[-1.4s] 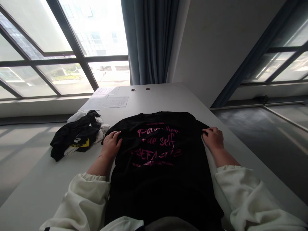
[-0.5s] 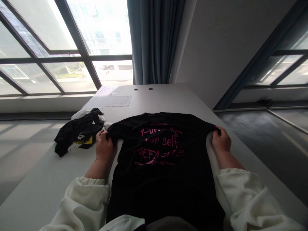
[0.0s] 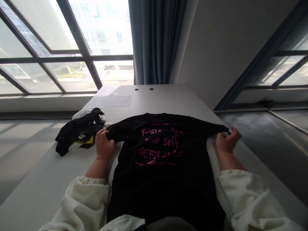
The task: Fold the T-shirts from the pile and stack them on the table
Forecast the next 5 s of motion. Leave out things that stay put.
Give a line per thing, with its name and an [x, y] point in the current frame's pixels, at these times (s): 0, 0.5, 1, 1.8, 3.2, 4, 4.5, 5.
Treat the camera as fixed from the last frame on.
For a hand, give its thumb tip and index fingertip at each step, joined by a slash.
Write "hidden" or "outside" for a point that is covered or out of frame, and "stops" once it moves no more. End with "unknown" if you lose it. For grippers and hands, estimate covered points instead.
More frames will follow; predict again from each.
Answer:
left hand: [110, 141]/[110, 132] [124, 142]/[125, 139] [124, 140]/[125, 143] [125, 141]/[123, 146] [124, 141]/[125, 138] [149, 126]/[146, 121] [149, 119]/[145, 115] [148, 119]/[146, 115]

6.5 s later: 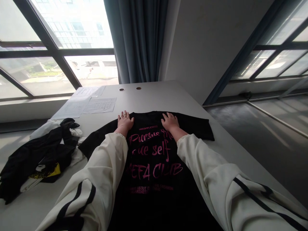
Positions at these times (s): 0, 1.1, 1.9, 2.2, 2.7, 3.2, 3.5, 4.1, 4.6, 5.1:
black T-shirt with pink lettering: [153, 170] [153, 169] [151, 169] [153, 169] [152, 168] [150, 173] [153, 183] [153, 181] [156, 194] [156, 194]
left hand: [133, 118]/[128, 112] [141, 123]/[134, 117] [138, 117]/[133, 112] [143, 125]/[141, 118] outside/[136, 205] outside outside outside outside [127, 217]/[126, 210]
right hand: [162, 119]/[164, 114] [153, 122]/[157, 115] [153, 116]/[156, 111] [155, 117]/[155, 111] [178, 196]/[169, 183] outside outside outside outside [184, 193]/[175, 181]

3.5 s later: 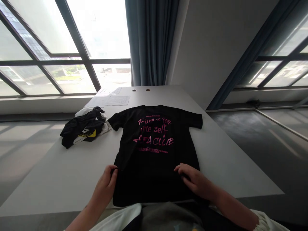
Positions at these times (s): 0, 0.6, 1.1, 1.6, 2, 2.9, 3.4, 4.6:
black T-shirt with pink lettering: [155, 142] [155, 146] [157, 151] [157, 151] [156, 150] [156, 148] [156, 148] [159, 133]
left hand: [117, 170]/[117, 170] [111, 189]/[120, 177] [93, 206]/[111, 198] [138, 158]/[137, 157] [142, 146]/[142, 137] [130, 137]/[125, 131] [131, 127]/[127, 123] [134, 126]/[131, 121]
right hand: [184, 180]/[179, 178] [199, 183]/[193, 182] [225, 195]/[218, 197] [175, 153]/[170, 148] [166, 142]/[165, 135] [183, 132]/[186, 127] [185, 124]/[186, 124] [182, 121]/[181, 117]

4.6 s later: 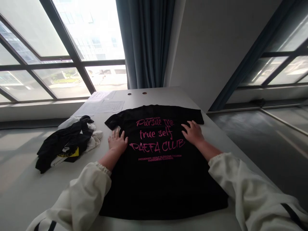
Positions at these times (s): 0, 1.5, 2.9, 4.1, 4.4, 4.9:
black T-shirt with pink lettering: [157, 146] [157, 155] [158, 157] [158, 153] stops
left hand: [128, 138]/[125, 132] [94, 210]/[99, 205] [93, 221]/[95, 222] [137, 183]/[141, 169] [135, 190]/[140, 175] [145, 144]/[145, 137]
right hand: [184, 131]/[183, 125] [235, 193]/[229, 193] [243, 210]/[244, 219] [182, 175]/[179, 160] [185, 178]/[181, 164] [163, 138]/[164, 131]

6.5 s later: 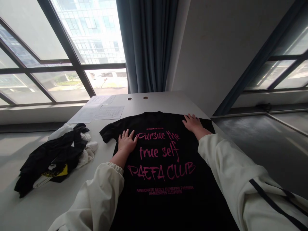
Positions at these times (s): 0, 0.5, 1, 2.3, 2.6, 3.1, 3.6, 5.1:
right hand: [183, 121]/[186, 116] [189, 123]/[191, 119] [196, 123]/[201, 120] [165, 127]/[166, 122] stops

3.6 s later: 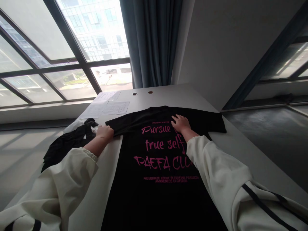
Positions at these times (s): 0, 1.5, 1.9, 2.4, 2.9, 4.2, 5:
left hand: [113, 135]/[113, 135] [143, 120]/[140, 114] [150, 123]/[147, 118] unknown
right hand: [172, 121]/[172, 116] [171, 121]/[172, 116] [171, 121]/[172, 116] [169, 119]/[172, 114] [166, 114]/[170, 109] [154, 125]/[156, 118] [182, 135]/[184, 128]

